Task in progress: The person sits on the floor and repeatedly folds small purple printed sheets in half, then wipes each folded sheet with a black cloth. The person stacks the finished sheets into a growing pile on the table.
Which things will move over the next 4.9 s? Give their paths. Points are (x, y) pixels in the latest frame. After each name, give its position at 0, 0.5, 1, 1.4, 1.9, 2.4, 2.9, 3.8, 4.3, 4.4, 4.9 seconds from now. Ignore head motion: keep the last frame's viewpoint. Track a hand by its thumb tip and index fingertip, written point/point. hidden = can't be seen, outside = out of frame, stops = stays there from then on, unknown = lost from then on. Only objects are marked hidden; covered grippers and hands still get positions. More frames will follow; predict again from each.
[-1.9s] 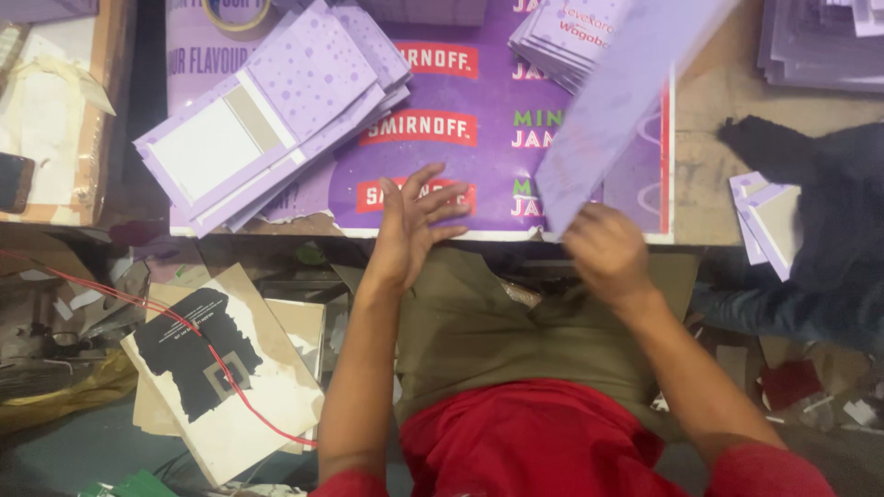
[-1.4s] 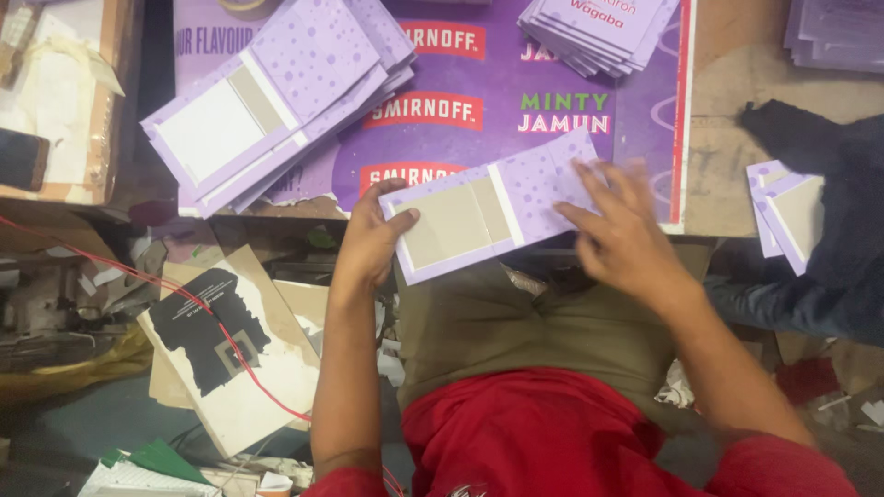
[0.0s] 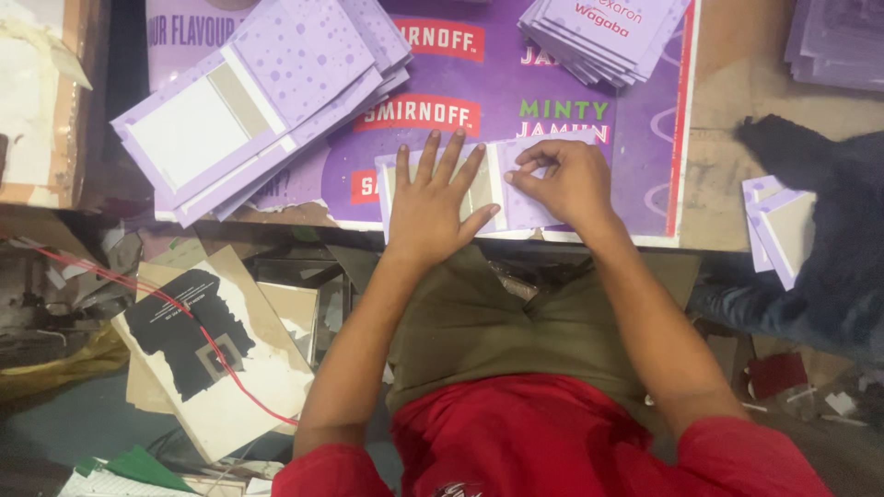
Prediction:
purple dotted sheet with grey panel: (490, 186) (488, 178) (488, 180) (483, 182) (496, 183) (517, 174) (477, 182) (482, 164) (489, 164) (490, 166) (479, 159)
black cloth: (836, 191) (836, 191) (836, 191) (836, 191) (836, 191) (836, 191) (836, 191) (836, 191) (861, 151) outside (526, 131)
left hand: (497, 203)/(479, 140) (496, 203)/(473, 137) (496, 201)/(476, 138) (448, 169)/(396, 128) (445, 189)/(446, 153) (470, 175)/(486, 153) (396, 185)/(402, 178) (395, 189)/(404, 190) (406, 187)/(407, 184) stops
right hand: (510, 176)/(521, 162) (506, 171)/(522, 162) (508, 140)/(521, 135) (509, 189)/(523, 182) (504, 186)/(521, 184) (534, 177)/(529, 173) (544, 160)/(564, 133) (578, 169)/(597, 134) (878, 187)/outside outside (497, 147)/(499, 118)

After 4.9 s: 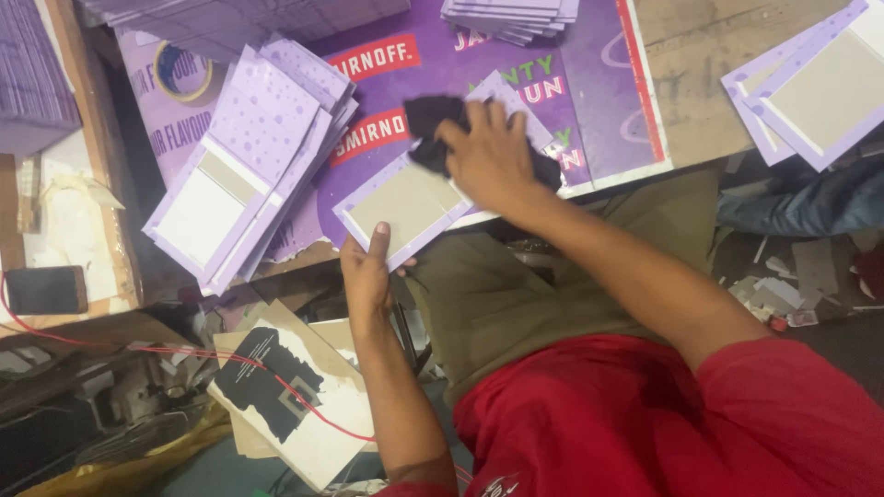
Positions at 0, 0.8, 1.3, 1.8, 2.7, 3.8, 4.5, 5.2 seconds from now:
purple dotted sheet with grey panel: (439, 177) (217, 167) (204, 172) stops
black cloth: (470, 138) (502, 101) (566, 130) (522, 104) (519, 97) (531, 101) stops
left hand: (381, 225)/(383, 221) (145, 237)/(126, 252) (579, 13)/outside outside outside outside outside (443, 8)/outside
right hand: (455, 160)/(447, 134) (493, 117)/(492, 86) (502, 116)/(515, 87) (500, 124)/(505, 83) (491, 117)/(497, 79) outside outside outside

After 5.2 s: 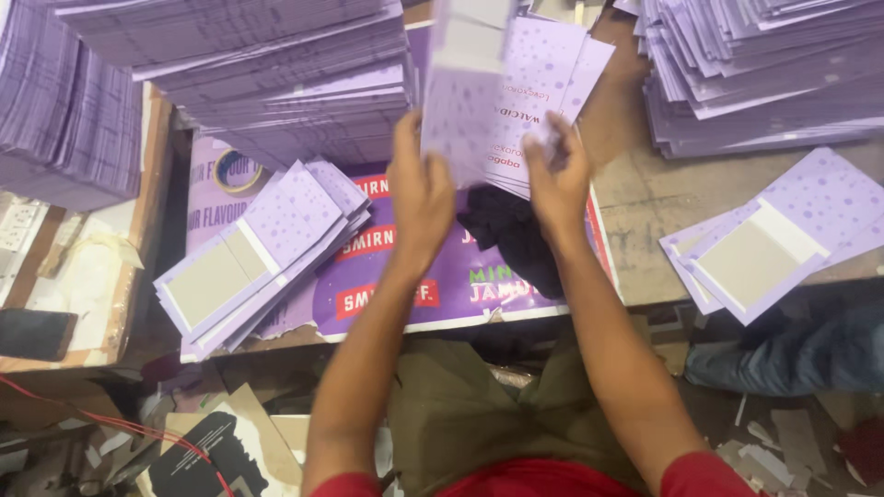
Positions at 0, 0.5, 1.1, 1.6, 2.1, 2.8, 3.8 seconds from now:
purple dotted sheet with white panel: (467, 62) (383, 283) (383, 294) (366, 295) (360, 297) (381, 270) (399, 295)
black cloth: (508, 232) (495, 219) (366, 291) (407, 222) (479, 223) (363, 308) (406, 247)
left hand: (436, 158)/(424, 115) (321, 297)/(320, 287) (347, 336)/(361, 334) (337, 332)/(352, 327) (336, 352)/(329, 341) (356, 352)/(349, 340) (363, 358)/(355, 361)
right hand: (528, 142)/(545, 118) (504, 233)/(517, 207) (378, 300)/(387, 274) (423, 242)/(422, 218) (468, 244)/(493, 224) (360, 342)/(368, 316) (394, 266)/(407, 254)

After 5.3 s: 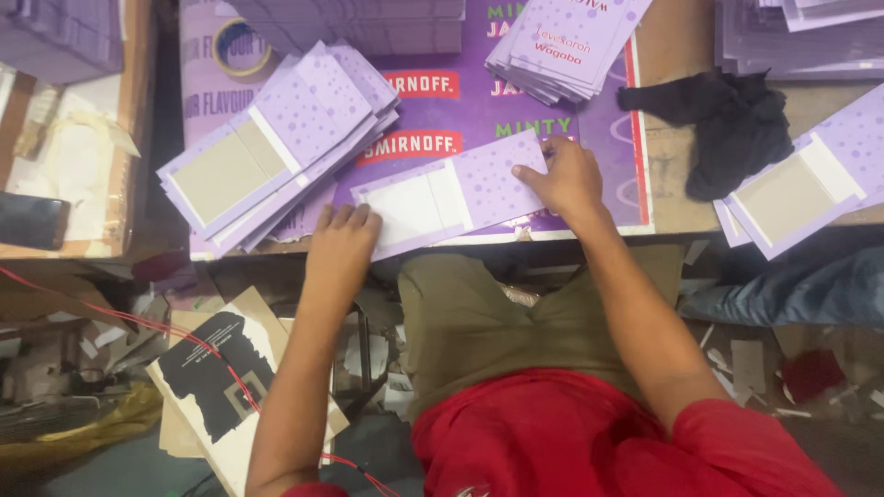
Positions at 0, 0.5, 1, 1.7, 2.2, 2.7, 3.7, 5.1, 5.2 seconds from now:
left hand: (366, 229)/(374, 217) (494, 218)/(488, 170) (497, 212)/(487, 165) (501, 213)/(490, 166) (500, 214)/(491, 167) (496, 204)/(462, 153) (471, 215)/(442, 162) (399, 188)/(389, 184) (395, 192)/(387, 186)
right hand: (515, 169)/(541, 150) (496, 148)/(524, 132) (516, 205)/(540, 172) (521, 209)/(544, 177) (499, 150)/(522, 133) (513, 177)/(531, 156) (498, 188)/(507, 160) (472, 178)/(486, 171) (474, 195)/(481, 178)

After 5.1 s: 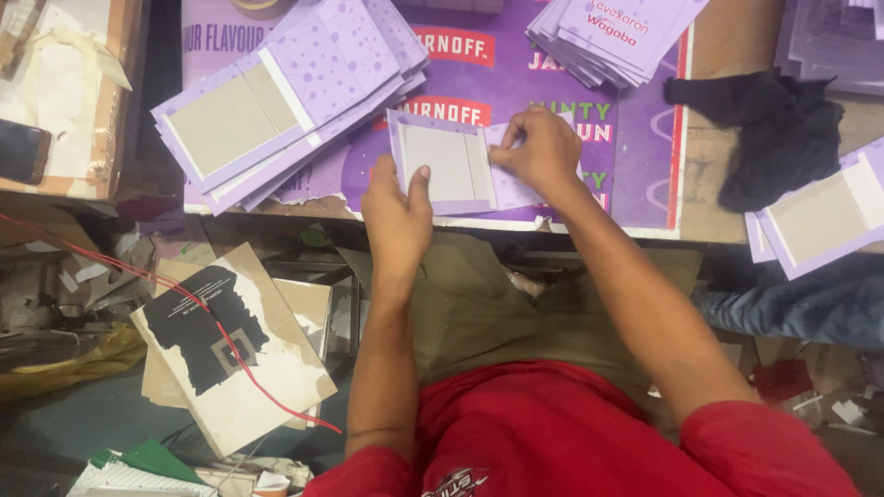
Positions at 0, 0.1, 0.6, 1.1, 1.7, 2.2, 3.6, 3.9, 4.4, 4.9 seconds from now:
purple dotted sheet with white panel: (486, 166) (485, 165) (472, 167) (469, 169) (464, 170) (524, 163) (238, 77) (278, 86) (286, 115) (286, 115)
purple dotted sheet with white panel: (630, 17) (630, 17) (630, 17) (630, 17) (630, 17) (630, 17) (630, 17) (630, 17) (630, 17) outside
black cloth: (776, 131) (776, 131) (776, 131) (772, 85) (555, 119) (699, 175) (488, 69) (537, 94) (648, 144) (648, 144)
left hand: (423, 164)/(411, 159) (418, 168)/(408, 160) (389, 180)/(386, 172) (391, 192)/(390, 189) (385, 198)/(384, 188) (437, 236)/(443, 227) (183, 173)/(166, 163) (193, 135)/(129, 139) (496, 134)/(485, 125) (525, 90)/(509, 82)
right hand: (496, 156)/(512, 150) (497, 175)/(506, 157) (499, 213)/(499, 142) (776, 100)/(827, 66) (553, 121)/(571, 115) (635, 192)/(645, 186) (486, 60)/(497, 53) (527, 108)/(533, 95) (655, 48)/(736, 7) (707, 35)/(707, 31)

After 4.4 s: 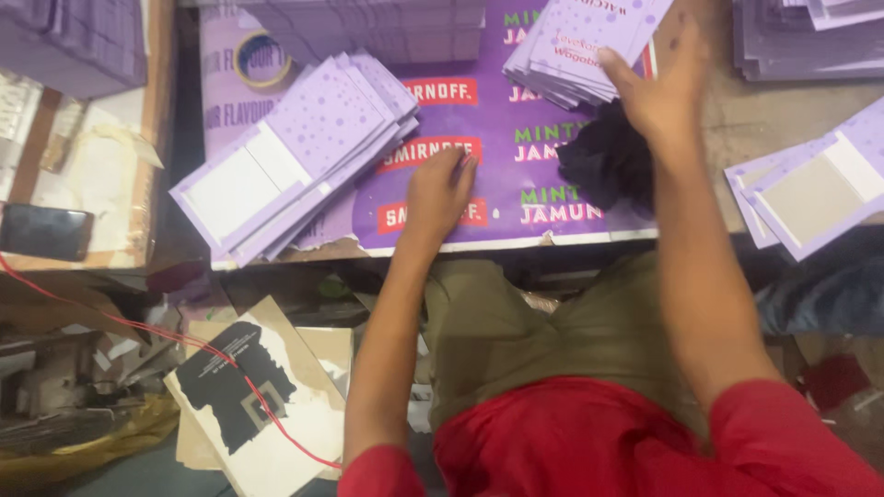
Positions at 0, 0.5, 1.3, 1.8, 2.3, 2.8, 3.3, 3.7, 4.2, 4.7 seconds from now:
purple dotted sheet with white panel: (608, 19) outside outside (516, 211) (474, 224) (466, 214) (454, 218) (473, 206) (469, 211) (485, 188)
black cloth: (608, 159) (608, 159) (608, 159) (608, 159) (679, 155) (511, 145) (475, 208) (601, 202) (565, 144) (448, 233)
left hand: (475, 161)/(465, 154) (499, 120)/(484, 115) (488, 176)/(477, 177) (442, 243)/(430, 219) (418, 268)/(402, 250) (420, 271)/(408, 255) (415, 271)/(403, 257) (429, 276)/(433, 267) (416, 278)/(420, 269) (452, 288)/(452, 281)
right hand: (607, 70)/(672, 28) (659, 53)/(660, 49) (671, 144)/(671, 135) (617, 229)/(611, 197) (663, 173)/(674, 147) (499, 157)/(516, 140) (473, 242)/(478, 224) (596, 214)/(612, 197) (549, 157)/(567, 145) (452, 263)/(453, 242)

